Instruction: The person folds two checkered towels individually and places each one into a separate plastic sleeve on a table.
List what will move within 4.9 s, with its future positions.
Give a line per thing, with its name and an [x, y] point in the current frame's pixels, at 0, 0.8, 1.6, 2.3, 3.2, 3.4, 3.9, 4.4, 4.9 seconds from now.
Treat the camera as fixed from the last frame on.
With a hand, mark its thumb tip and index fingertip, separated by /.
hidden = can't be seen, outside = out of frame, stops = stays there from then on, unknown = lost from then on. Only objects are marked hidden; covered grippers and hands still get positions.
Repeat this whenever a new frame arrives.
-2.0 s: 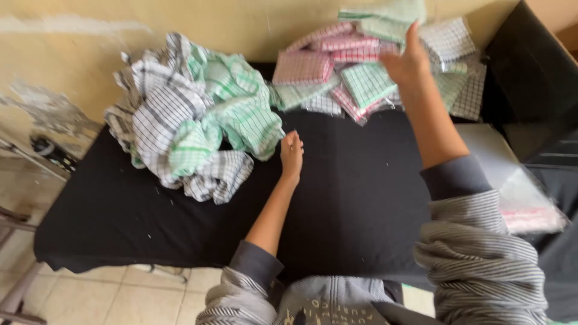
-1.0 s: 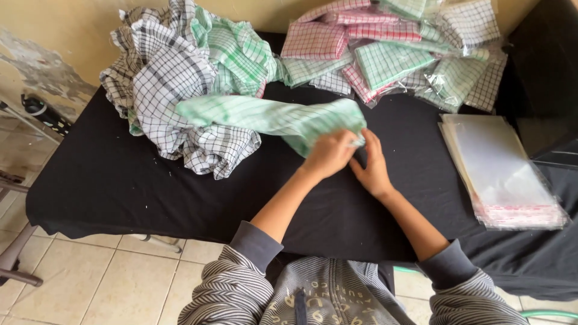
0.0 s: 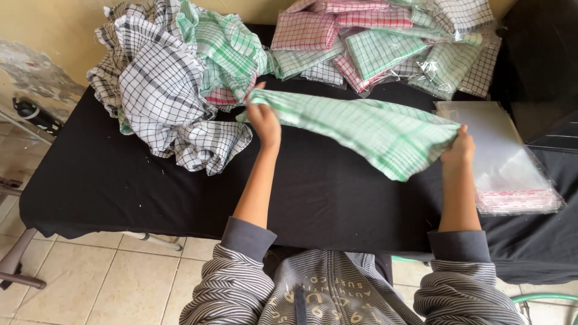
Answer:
green checkered towel: [361, 129] [344, 159] [350, 151] [339, 140] [353, 154] [353, 156] [361, 159] [363, 154] [362, 144]
left hand: [261, 104]/[263, 85] [320, 152]/[303, 149] [288, 111]/[284, 107] [299, 81]/[285, 54] [264, 139]/[246, 126] [265, 122]/[253, 109] [289, 101]/[281, 85] [288, 94]/[283, 83] [295, 226]/[311, 194]
right hand: [463, 120]/[455, 130] [388, 136]/[384, 134] [445, 113]/[452, 107] [406, 126]/[417, 142] [486, 248]/[472, 246] [474, 208]/[465, 201] [449, 117]/[449, 116] [438, 95]/[447, 85] [415, 201]/[415, 204]

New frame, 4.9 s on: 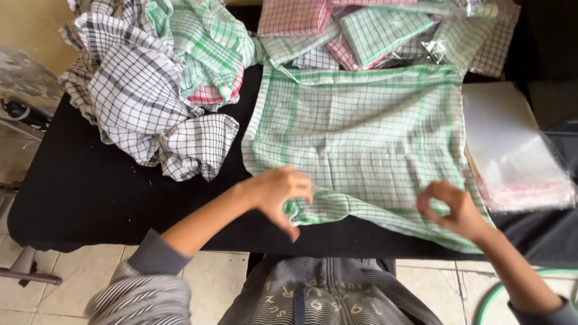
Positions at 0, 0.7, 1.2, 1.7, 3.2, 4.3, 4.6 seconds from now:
green checkered towel: [361, 144] [353, 155] [354, 167] [356, 148] [351, 140] stops
left hand: [292, 240]/[309, 202] [246, 233]/[251, 227] [238, 241]/[238, 239] [251, 141]/[245, 142] [282, 147]/[269, 119] [275, 82]/[270, 73] [267, 81]/[260, 79]
right hand: [420, 206]/[420, 209] [453, 240]/[444, 228] [459, 271]/[456, 258] [484, 169]/[488, 159] [417, 154]/[424, 133] [436, 99]/[434, 98] [454, 99]/[446, 89]

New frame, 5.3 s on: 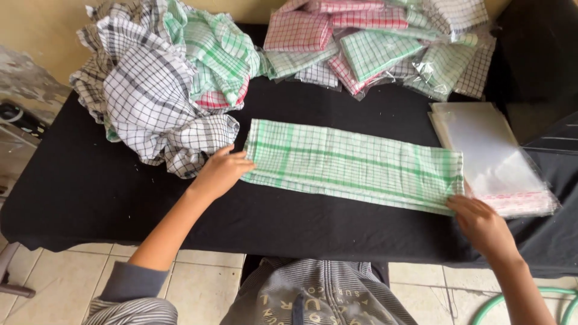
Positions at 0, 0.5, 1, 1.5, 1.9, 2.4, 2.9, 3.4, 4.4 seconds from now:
green checkered towel: [354, 166] [352, 167] [351, 167] [349, 168] [351, 163] [344, 163] [352, 161] [381, 168] [389, 173]
left hand: [240, 173]/[256, 168] [319, 165]/[325, 154] [299, 153]/[300, 133] [267, 139]/[241, 122] [260, 129]/[252, 121] [249, 132]/[259, 126] [274, 135]/[270, 100] [367, 148]/[371, 109] [349, 197]/[351, 154]
right hand: [460, 214]/[448, 202] [388, 185]/[377, 167] [404, 165]/[411, 146] [414, 167]/[426, 150] [364, 169]/[367, 146] [408, 168]/[421, 150] [337, 133]/[324, 132] [388, 126]/[353, 135] [353, 161]/[353, 141]

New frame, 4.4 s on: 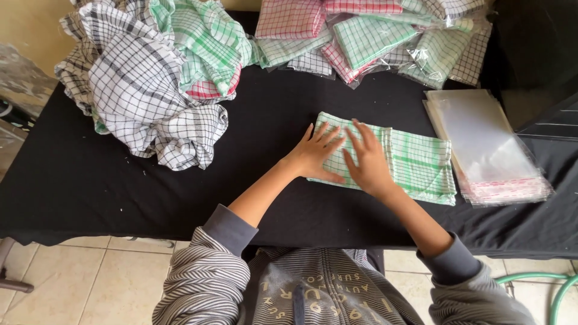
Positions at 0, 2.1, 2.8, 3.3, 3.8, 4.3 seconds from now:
right hand: [347, 148]/[348, 128] [406, 55]/[406, 56] [473, 96]/[479, 98] unknown

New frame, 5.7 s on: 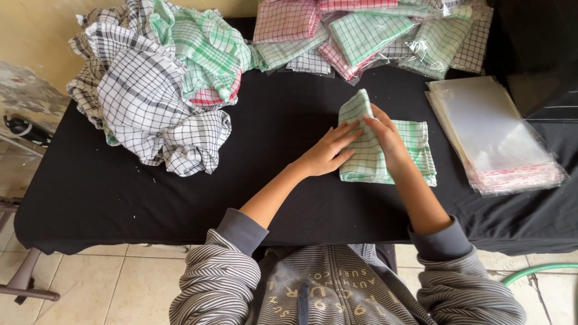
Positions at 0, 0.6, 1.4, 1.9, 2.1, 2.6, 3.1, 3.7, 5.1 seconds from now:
green checkered towel: [384, 146] [384, 148] [385, 149] [385, 150] [385, 150] [386, 149] [370, 142] [352, 131] [369, 141]
left hand: [353, 150]/[365, 130] [360, 171]/[362, 142] [360, 181]/[361, 141] [357, 179]/[359, 140] [359, 181]/[360, 142] [358, 181]/[353, 137] [337, 144]/[331, 116] [337, 132]/[334, 109] [362, 179]/[352, 134]
right hand: [373, 113]/[372, 103] [376, 125]/[373, 106] [357, 172]/[376, 133] outside/[392, 324] unknown

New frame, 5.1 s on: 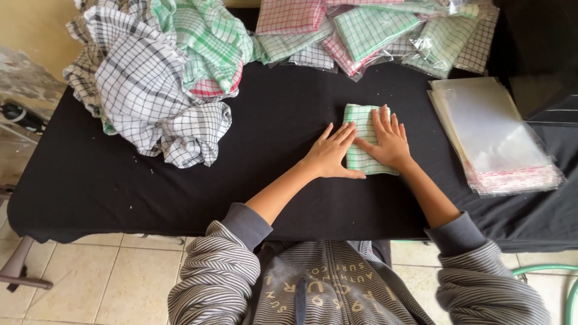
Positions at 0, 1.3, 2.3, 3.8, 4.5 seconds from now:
clear plastic sleeve: hidden [407, 79] [310, 84] [340, 96] [318, 100]
left hand: [365, 178]/[356, 132] [364, 159]/[359, 129] [320, 106]/[314, 90] [331, 112]/[335, 105] [322, 106]/[321, 99]
right hand: [352, 142]/[373, 111] [430, 111]/[433, 108] [378, 123]/[396, 112] [364, 118]/[355, 110] [372, 123]/[381, 127]

